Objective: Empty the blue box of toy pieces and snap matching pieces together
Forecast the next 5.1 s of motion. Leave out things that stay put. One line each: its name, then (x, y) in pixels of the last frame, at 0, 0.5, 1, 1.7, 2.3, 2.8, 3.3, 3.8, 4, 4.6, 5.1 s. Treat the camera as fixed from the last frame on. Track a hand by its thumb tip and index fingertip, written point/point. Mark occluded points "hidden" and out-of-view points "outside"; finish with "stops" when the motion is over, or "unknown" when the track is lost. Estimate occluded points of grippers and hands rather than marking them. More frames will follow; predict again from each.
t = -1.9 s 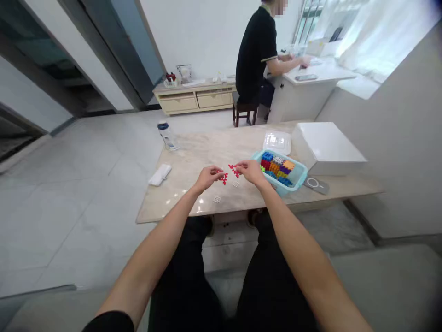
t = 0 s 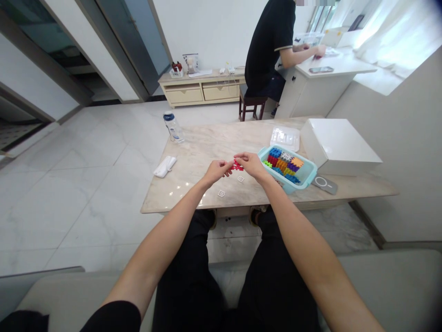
red triangular toy piece: (233, 167) (229, 162) (228, 157) (229, 157) (225, 160) (227, 160) (225, 161) (225, 161) (226, 161) (226, 160) (226, 157)
red triangular toy piece: (238, 166) (233, 160) (232, 157) (244, 151) (236, 157) (234, 160) (233, 161) (232, 161) (233, 161) (234, 161) (233, 157)
left hand: (236, 161)/(232, 172) (232, 157)/(228, 168) (230, 153)/(229, 161) (231, 160)/(230, 165) (232, 161)/(228, 165) (235, 162)/(229, 162) (235, 162)/(230, 163) (235, 163)/(230, 164) (235, 163)/(231, 163) (235, 164)/(231, 163) (235, 164)/(231, 160)
right hand: (236, 160)/(233, 158) (244, 154)/(240, 150) (230, 158)/(230, 160) (243, 150)/(242, 152) (239, 157)/(234, 157) stops

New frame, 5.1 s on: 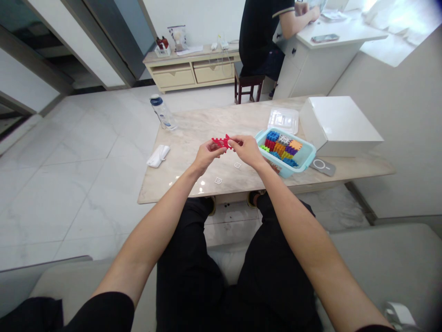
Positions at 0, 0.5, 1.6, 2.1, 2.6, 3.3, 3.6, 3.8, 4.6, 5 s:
red triangular toy piece: (227, 142) (227, 143) (229, 144) (227, 143) (225, 148) (230, 147) (230, 149) (230, 148) (230, 146) (245, 134)
left hand: (229, 149)/(225, 145) (230, 151)/(224, 145) (225, 146)/(222, 145) (224, 145)/(221, 144) (220, 149)/(219, 149) (226, 148)/(221, 146) (226, 148)/(222, 147) (226, 148)/(221, 147) (223, 147)/(220, 145) (212, 146)/(207, 145)
right hand: (229, 141)/(225, 143) (228, 143)/(226, 145) (231, 149)/(229, 148) (232, 147)/(229, 149) (231, 156)/(230, 146) (230, 151)/(227, 146) (230, 150)/(226, 147) (230, 149)/(226, 147) (230, 146)/(229, 151) (247, 134)/(244, 141)

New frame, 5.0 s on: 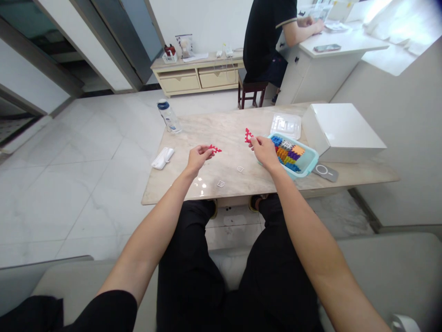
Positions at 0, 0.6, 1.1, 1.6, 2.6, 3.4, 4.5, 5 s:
red triangular toy piece: (215, 148) (228, 146) (227, 147) (229, 147) (229, 147) (230, 148) (238, 142) (291, 149)
red triangular toy piece: (249, 138) (234, 141) (233, 144) (233, 146) (231, 146) (231, 147) (238, 141) (291, 148)
left hand: (216, 150)/(211, 149) (230, 148)/(227, 146) (232, 152)/(227, 146) (235, 154)/(230, 147) (230, 146)/(227, 146) (230, 147)/(227, 146) (218, 145)/(217, 145) (230, 146)/(227, 142)
right hand: (251, 138)/(248, 145) (237, 144)/(237, 153) (236, 145)/(236, 154) (235, 148)/(233, 158) (231, 155)/(229, 152) (232, 156)/(229, 154) (243, 149)/(241, 151) (296, 153)/(296, 155)

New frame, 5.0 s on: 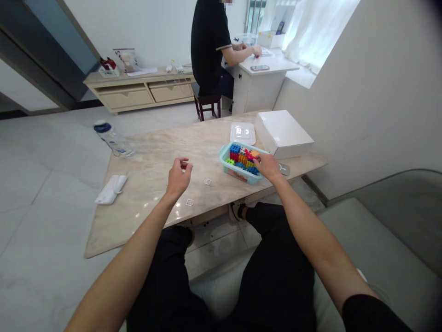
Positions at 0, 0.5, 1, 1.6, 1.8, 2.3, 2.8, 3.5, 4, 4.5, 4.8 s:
red triangular toy piece: (250, 157) (247, 165) (246, 167) hidden hidden hidden hidden hidden hidden hidden hidden
red triangular toy piece: (250, 156) (247, 164) (246, 166) hidden hidden hidden hidden hidden hidden hidden hidden
small white square insert: (189, 202) (189, 202) (189, 202) (189, 202) (189, 202) (191, 204) (192, 204) (190, 193) (188, 186) (208, 177) (214, 171)
small white square insert: (207, 181) (207, 181) (207, 181) (207, 181) (207, 181) (210, 185) (211, 185) (208, 181) (206, 178) (211, 176) (215, 171)
left hand: (191, 165)/(188, 161) (192, 165)/(192, 162) (191, 167)/(191, 164) (190, 177)/(189, 177) (192, 193)/(191, 193) (193, 206)/(191, 199) (192, 206)/(190, 204) (192, 204)/(188, 202) (190, 187)/(189, 187) (211, 178)/(208, 176) (216, 174)/(213, 173)
right hand: (255, 159)/(256, 161) (248, 165)/(252, 165) (249, 165)/(252, 165) (212, 169)/(214, 170) (208, 179)/(209, 177) (208, 184)/(213, 177) (210, 186)/(213, 182) (212, 183)/(214, 180) (204, 178)/(207, 178) (210, 176)/(214, 178) (215, 171)/(220, 171)

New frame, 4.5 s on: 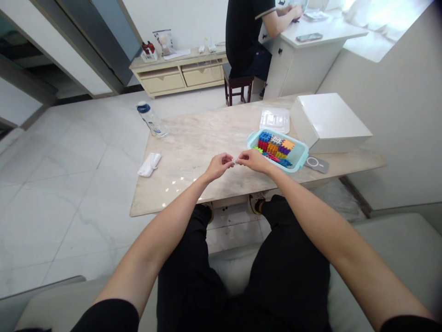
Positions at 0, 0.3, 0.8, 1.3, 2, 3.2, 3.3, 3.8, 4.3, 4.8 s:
small white square insert: (233, 162) (239, 157) (275, 142) hidden hidden hidden hidden hidden hidden hidden
small white square insert: (236, 161) (241, 157) (275, 142) hidden hidden hidden hidden hidden hidden hidden
light blue toy box: (278, 151) (278, 151) (278, 151) (274, 151) (267, 158) stops
gray square toy piece: hidden hidden hidden hidden hidden (264, 149) (263, 149) (250, 138) (200, 157) (198, 171)
orange square toy piece: hidden hidden hidden hidden hidden (275, 148) (275, 147) (257, 138) (204, 154) (211, 164)
bunch of purple and yellow toy pieces: hidden hidden hidden hidden hidden (272, 154) (273, 152) (257, 143) (206, 158) (213, 167)
left hand: (236, 164)/(233, 162) (242, 160)/(239, 159) (234, 156)/(236, 151) (251, 157)/(257, 150) (255, 169)/(254, 163) (231, 164)/(231, 161) (229, 164)/(230, 161) (226, 165)/(225, 161) (200, 154)/(198, 158) (200, 166)/(194, 170)
right hand: (236, 161)/(239, 164) (240, 157)/(245, 158) (274, 142)/(276, 146) (285, 148)/(283, 149) (264, 160)/(267, 147) (271, 157)/(274, 150) (272, 154)/(275, 148) (253, 145)/(254, 134) (201, 163)/(202, 154) (210, 170)/(212, 161)

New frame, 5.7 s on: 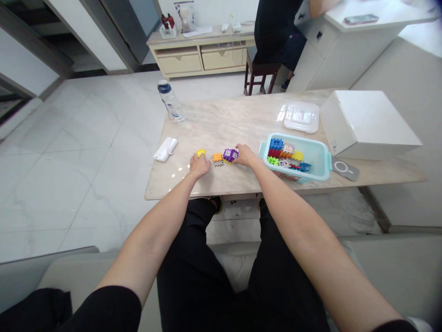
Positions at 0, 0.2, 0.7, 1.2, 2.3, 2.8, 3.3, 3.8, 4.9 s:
yellow square toy piece: (201, 153) (214, 153) (216, 154) (212, 153) stops
orange toy pieces with white centers: (289, 148) (289, 148) (289, 148) (289, 148) (289, 148) (286, 147) (283, 148) (287, 146) (229, 148)
left hand: (210, 161)/(207, 155) (216, 162)/(216, 158) (218, 165)/(215, 156) unknown
right hand: (234, 162)/(235, 149) (234, 166)/(236, 153) (232, 161)/(234, 154) (230, 161)/(226, 149) (294, 143)/(296, 136) (284, 155)/(287, 143) (281, 153)/(282, 146) (283, 152)/(289, 146) (226, 154)/(231, 148)

